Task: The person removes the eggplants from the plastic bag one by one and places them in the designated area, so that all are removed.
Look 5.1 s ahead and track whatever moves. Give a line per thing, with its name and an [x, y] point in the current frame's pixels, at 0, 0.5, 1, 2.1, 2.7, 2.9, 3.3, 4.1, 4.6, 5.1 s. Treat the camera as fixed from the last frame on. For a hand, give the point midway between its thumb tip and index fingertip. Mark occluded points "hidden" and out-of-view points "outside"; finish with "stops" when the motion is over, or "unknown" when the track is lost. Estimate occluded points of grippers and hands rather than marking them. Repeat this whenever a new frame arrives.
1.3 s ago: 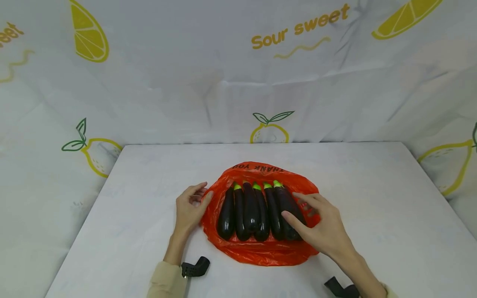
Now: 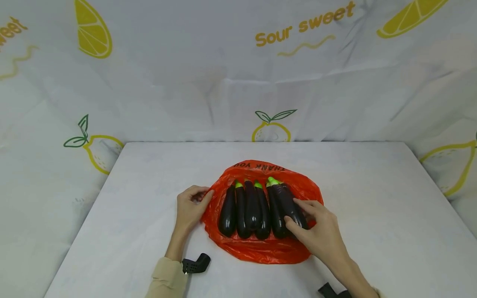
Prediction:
dark purple eggplant: [287, 206] [309, 197] [335, 188] stops
right hand: [295, 211] [316, 203] [343, 191] [347, 192] [346, 193] [345, 193] [345, 193] [347, 191] [332, 190] [300, 197]

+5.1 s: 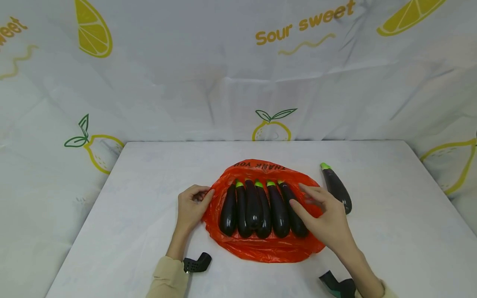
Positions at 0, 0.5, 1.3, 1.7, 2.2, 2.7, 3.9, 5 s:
dark purple eggplant: [253, 205] [253, 205] [254, 205] [253, 204] [250, 202] [250, 202] [293, 195] [348, 180]
right hand: [301, 196] [274, 202] [258, 206] [256, 208] [255, 208] [256, 210] [302, 202] [358, 188]

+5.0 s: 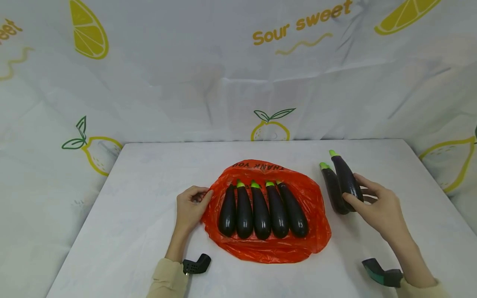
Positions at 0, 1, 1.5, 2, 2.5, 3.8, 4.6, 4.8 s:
dark purple eggplant: [347, 180] [358, 183] [354, 185] stops
right hand: [357, 187] [368, 189] [365, 189] [365, 189] [364, 188] [337, 191] [311, 201] [306, 204]

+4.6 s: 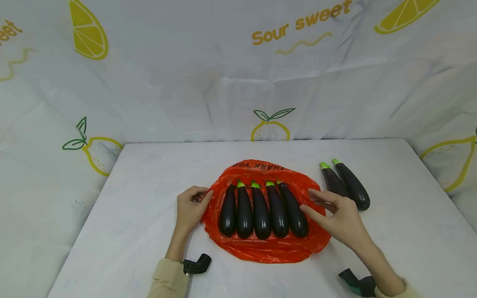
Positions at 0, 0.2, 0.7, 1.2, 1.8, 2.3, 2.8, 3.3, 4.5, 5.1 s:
dark purple eggplant: [294, 209] [294, 209] [294, 209] [294, 210] [294, 210] [293, 209] [293, 211] [297, 208] [322, 189] [341, 180]
right hand: [311, 201] [307, 203] [302, 208] [299, 211] [299, 212] [300, 212] [300, 215] [304, 214] [333, 196] [352, 187]

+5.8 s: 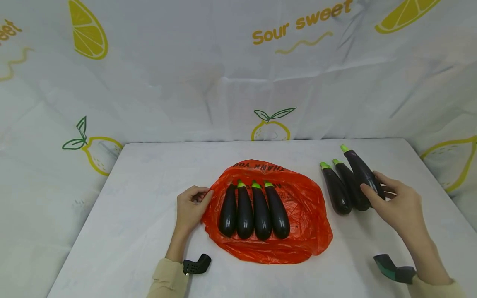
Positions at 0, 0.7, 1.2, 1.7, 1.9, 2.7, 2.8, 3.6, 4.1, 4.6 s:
dark purple eggplant: [364, 175] [375, 177] [373, 179] [370, 181] stops
right hand: [376, 180] [387, 180] [387, 184] [386, 185] [385, 185] [384, 184] [384, 184] [372, 183] [355, 186] [332, 193]

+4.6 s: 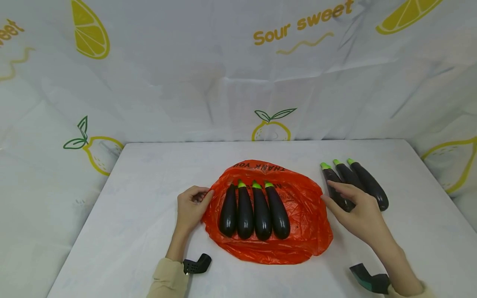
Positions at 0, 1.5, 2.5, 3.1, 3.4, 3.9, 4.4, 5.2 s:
right hand: [333, 193] [288, 210] [283, 213] [283, 212] [284, 212] [284, 214] [284, 216] [285, 217]

